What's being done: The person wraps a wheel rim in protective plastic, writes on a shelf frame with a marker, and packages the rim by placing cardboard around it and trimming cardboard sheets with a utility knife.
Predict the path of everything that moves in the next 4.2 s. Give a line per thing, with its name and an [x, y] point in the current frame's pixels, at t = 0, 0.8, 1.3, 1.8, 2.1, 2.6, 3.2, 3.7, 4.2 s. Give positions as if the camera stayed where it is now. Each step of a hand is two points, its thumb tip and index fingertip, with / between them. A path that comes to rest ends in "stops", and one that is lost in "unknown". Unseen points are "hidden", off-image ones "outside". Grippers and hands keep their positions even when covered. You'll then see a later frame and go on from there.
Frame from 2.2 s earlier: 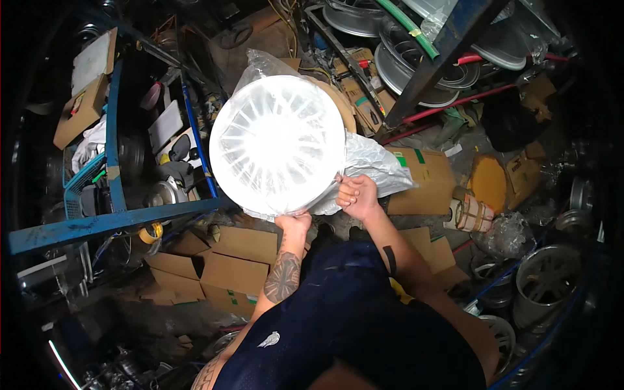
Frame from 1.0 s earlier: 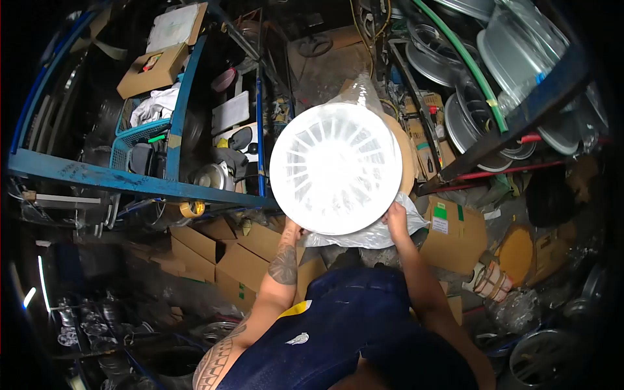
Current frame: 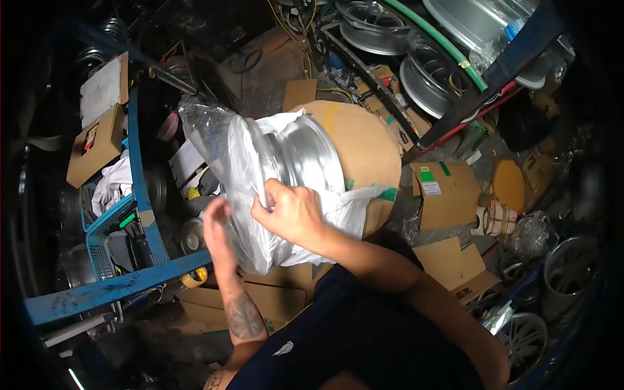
silver wheel rim: [288, 175] [301, 139] [300, 153] [297, 131] [302, 115] [322, 106] [328, 129] [335, 166] [336, 156]
translucent white plastic bag: [249, 185] [264, 162] [249, 153] [266, 99] [283, 75] [335, 52] [342, 82] [350, 163] [340, 164]
left hand: [219, 222]/[221, 199] [265, 174]/[259, 171] [226, 157]/[232, 153] [226, 149]/[213, 144] [254, 114]/[245, 109] [297, 82]/[277, 92] [299, 122]/[279, 122] [338, 244]/[320, 222] [309, 236]/[297, 222]
right hand: [258, 199]/[274, 201] [256, 205]/[247, 191] [284, 124]/[278, 114] [301, 83]/[301, 76] [338, 67]/[339, 62] [374, 60]/[382, 41] [393, 88]/[391, 79] [410, 179]/[403, 180] [371, 158]/[387, 165]

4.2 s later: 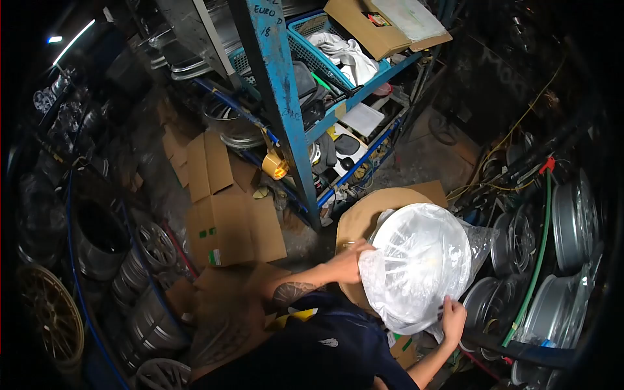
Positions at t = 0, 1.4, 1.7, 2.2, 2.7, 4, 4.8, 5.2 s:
translucent white plastic bag: [419, 270] [385, 255] [382, 257] [447, 244] stops
black marker pen: hidden hidden hidden hidden hidden hidden [317, 132] [365, 67]
black marker cap: hidden hidden hidden hidden hidden hidden [289, 119] [287, 100]
left hand: [371, 274]/[381, 261] [363, 263]/[367, 265] [368, 249]/[367, 255] [305, 221]/[307, 221] [257, 108]/[257, 101] [251, 163]/[257, 152] [278, 137]/[285, 108] [307, 121]/[266, 129]
right hand: [446, 297]/[442, 309] [395, 274]/[389, 272] [394, 276]/[390, 275] [365, 275]/[368, 263] [338, 232]/[333, 224] [339, 112]/[330, 108] [333, 139]/[300, 96] [416, 53]/[338, 65]

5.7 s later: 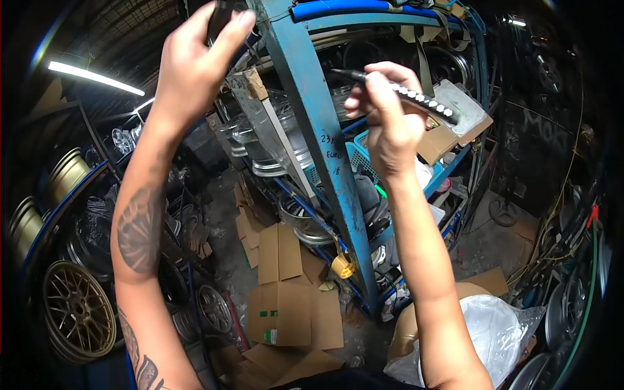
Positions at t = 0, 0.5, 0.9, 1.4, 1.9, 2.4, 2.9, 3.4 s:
black marker pen: [400, 94] [344, 86] [343, 94] [347, 92] [354, 93] [355, 94] [356, 91] [362, 91]
left hand: [243, 20]/[247, 28] [294, 1]/outside outside outside outside stops
right hand: [374, 74]/[370, 68] [307, 72]/[322, 63] [307, 78]/[320, 70] [312, 76]/[325, 69] [318, 76]/[331, 72] [319, 75]/[333, 72] [323, 72]/[336, 74] [341, 70]/[351, 74]

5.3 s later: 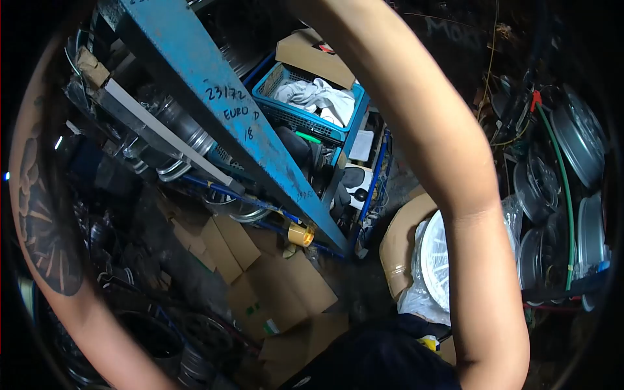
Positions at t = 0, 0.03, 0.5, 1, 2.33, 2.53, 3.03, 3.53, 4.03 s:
cardboard sheet with green tape: hidden hidden hidden hidden [324, 348] [324, 348] [325, 345] [328, 338] [352, 353]

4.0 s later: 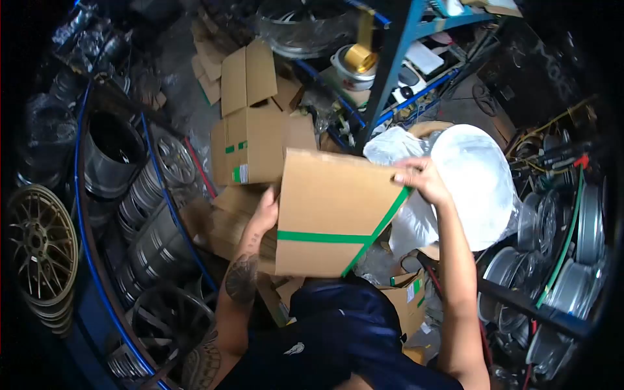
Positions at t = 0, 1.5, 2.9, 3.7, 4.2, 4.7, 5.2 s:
cardboard sheet with green tape: [333, 213] [335, 247] [346, 278] [349, 275] [354, 281] [357, 279] [356, 288]
left hand: [287, 193]/[289, 180] [277, 177]/[287, 172] [335, 303]/[337, 287] [337, 310]/[332, 297] [333, 309]/[338, 284] [341, 315]/[332, 295] [332, 308]/[338, 293]
right hand: [394, 178]/[393, 168] [396, 199]/[411, 171] [359, 305]/[358, 286] [361, 292]/[358, 280] [366, 311]/[365, 300] [371, 292]/[368, 275] [368, 310]/[366, 304]

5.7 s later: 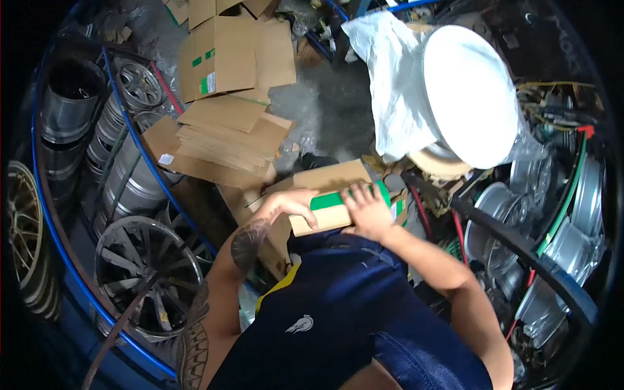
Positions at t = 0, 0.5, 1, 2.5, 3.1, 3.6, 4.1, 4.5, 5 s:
cardboard sheet with green tape: [331, 198] [316, 209] [335, 227] [315, 170] [334, 127] [346, 165] [333, 176] [339, 173] [340, 170]
left hand: [313, 227]/[319, 206] [309, 216]/[305, 199] [323, 244]/[324, 209] [294, 180]/[278, 167] [330, 171]/[290, 137] [334, 171]/[321, 176] [326, 220]/[324, 207] [319, 194]/[316, 194] [359, 216]/[344, 211]
right hand: [345, 229]/[345, 189] [335, 234]/[339, 201] [330, 220]/[332, 207] [343, 167]/[359, 146] [352, 168]/[357, 143] [338, 213]/[348, 177] [343, 230]/[333, 217] [329, 199]/[321, 185] [338, 179]/[332, 180]

